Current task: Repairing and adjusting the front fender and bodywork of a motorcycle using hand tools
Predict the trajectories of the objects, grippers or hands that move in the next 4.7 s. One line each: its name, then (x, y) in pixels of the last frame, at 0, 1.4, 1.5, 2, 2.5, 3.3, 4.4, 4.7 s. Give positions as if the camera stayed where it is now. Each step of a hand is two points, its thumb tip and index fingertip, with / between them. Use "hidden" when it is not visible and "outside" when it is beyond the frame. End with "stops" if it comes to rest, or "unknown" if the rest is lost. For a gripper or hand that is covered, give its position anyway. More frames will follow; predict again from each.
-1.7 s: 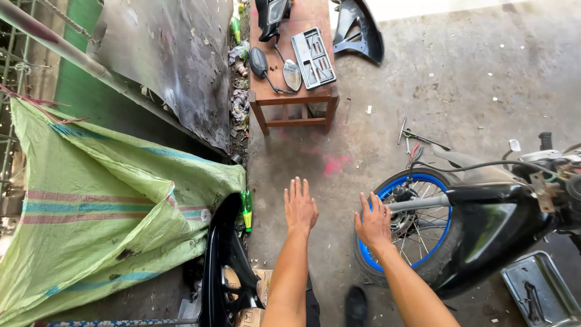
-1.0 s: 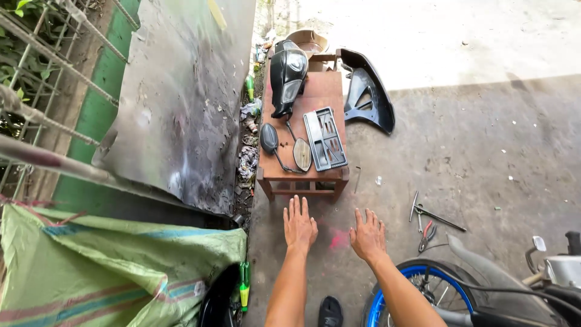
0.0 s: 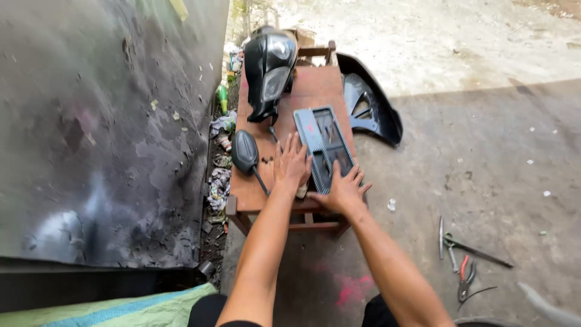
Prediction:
carbon-pattern license plate frame: (325, 148) (321, 133) (319, 130) (315, 126) (318, 129) (324, 133) stops
side mirror with glass showing: (300, 184) (294, 193) (289, 193) (272, 199) (277, 201) (286, 186) stops
left hand: (311, 158)/(305, 146) (303, 165)/(294, 162) (299, 165)/(291, 162) (288, 178)/(282, 171) (297, 181)/(294, 176) (315, 170)/(312, 167) (570, 309)/outside outside
right hand: (310, 197)/(337, 162) (325, 160)/(338, 143) (322, 157)/(336, 140) (317, 161)/(333, 140) (335, 150)/(333, 145) (325, 171)/(326, 167) outside outside

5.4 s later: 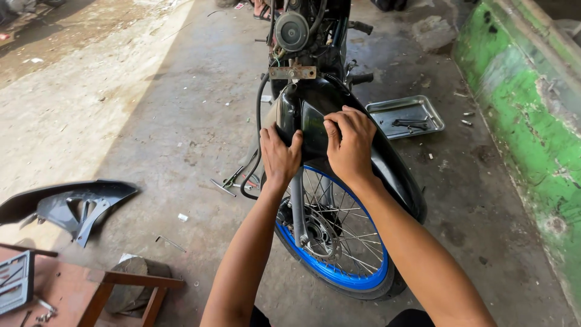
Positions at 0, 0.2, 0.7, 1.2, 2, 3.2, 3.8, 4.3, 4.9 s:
glossy black front fender: (356, 136) (351, 138) (342, 142) (334, 149) (318, 145) (361, 149) (379, 151) (389, 152) (375, 155)
left hand: (301, 132)/(277, 123) (300, 133)/(279, 135) (272, 141)/(276, 146) (274, 145)/(279, 155) (276, 150)/(271, 148) (298, 127)/(295, 90) (298, 122)/(286, 99) (295, 116)/(292, 91) (291, 108)/(295, 102)
right hand: (324, 120)/(324, 119) (335, 126)/(335, 127) (353, 136)/(346, 135) (293, 161)/(275, 151) (301, 158)/(282, 147) (313, 138)/(315, 133) (318, 142)/(317, 138) (319, 134)/(318, 130) (303, 122)/(304, 122)

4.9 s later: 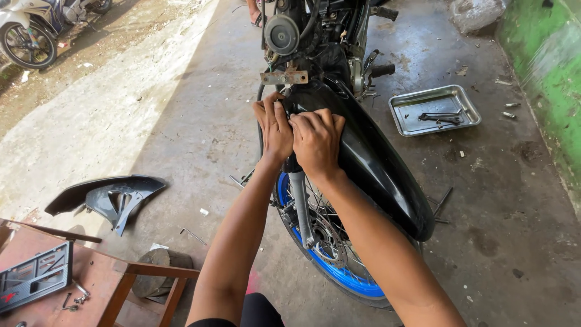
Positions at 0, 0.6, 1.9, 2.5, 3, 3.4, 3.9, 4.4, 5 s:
left hand: (278, 102)/(283, 95) (276, 96)/(282, 96) (276, 82)/(279, 102) (269, 86)/(280, 103) (266, 78)/(282, 96) (282, 127)/(263, 106) (290, 140)/(274, 124) (297, 141)/(276, 125) (296, 142)/(271, 112)

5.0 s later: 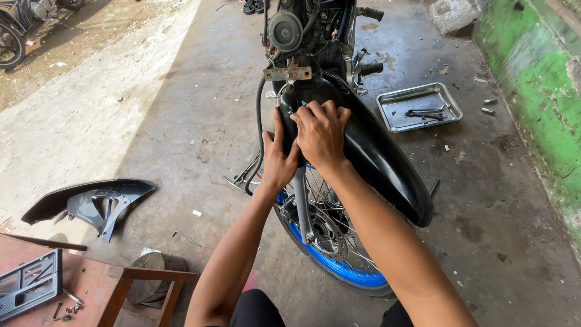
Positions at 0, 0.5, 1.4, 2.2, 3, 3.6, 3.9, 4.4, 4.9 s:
glossy black front fender: (360, 144) (361, 141) (359, 144) (351, 141) (351, 145) (356, 143) (357, 143) (346, 136) (339, 146)
left hand: (301, 139)/(276, 110) (292, 136)/(275, 110) (291, 129)/(283, 99) (287, 126)/(279, 99) (284, 127)/(275, 98) (287, 126)/(277, 97) (288, 128)/(281, 100) (280, 127)/(275, 97) (272, 126)/(278, 95)
right hand: (291, 114)/(298, 116) (290, 109)/(299, 113) (294, 112)/(297, 112) (288, 114)/(292, 111) (284, 110)/(294, 116) (290, 111)/(295, 111) (292, 105)/(301, 113) (400, 146)/(397, 158) (397, 168)/(395, 166)

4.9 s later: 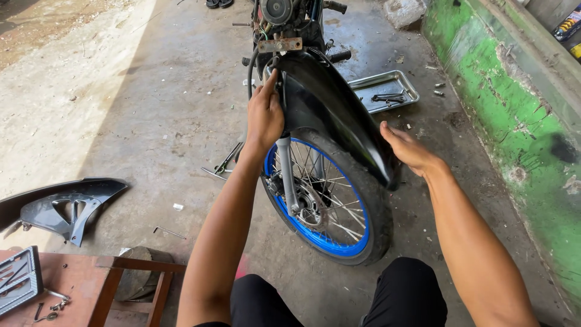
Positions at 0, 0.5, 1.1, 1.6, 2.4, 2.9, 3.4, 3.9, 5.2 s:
glossy black front fender: (332, 111) (300, 141) (287, 147) (286, 145) (288, 138) stops
front wheel with blue rim: (325, 195) (301, 229) (280, 234) stops
left hand: (273, 96)/(277, 68) (290, 104)/(295, 90) (328, 126)/(320, 118) (329, 110)/(312, 115) (308, 113)/(298, 75) (306, 107)/(297, 74) (316, 130)/(275, 79) (306, 121)/(272, 73) (328, 123)/(314, 106)
right hand: (381, 123)/(377, 127) (317, 170)/(329, 158) (336, 132)/(331, 132) (321, 122)/(324, 100) (338, 101)/(332, 98) (336, 109)/(327, 117) (339, 105)/(329, 114) (333, 101)/(323, 111) (335, 104)/(331, 115)

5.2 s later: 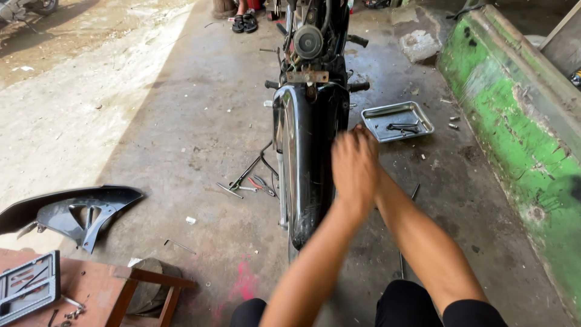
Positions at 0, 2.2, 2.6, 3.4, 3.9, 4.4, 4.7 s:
left hand: (354, 149)/(341, 131) (346, 145)/(323, 142) (346, 146)/(321, 143) (346, 145)/(328, 145) (347, 145)/(330, 148) (371, 165)/(359, 160) (329, 92)/(311, 80)
right hand: (356, 129)/(352, 139) (339, 107)/(338, 108) (337, 105)/(343, 110) (339, 98)/(342, 114) (342, 104)/(347, 105) (353, 107)/(349, 116) (341, 120)/(343, 118)

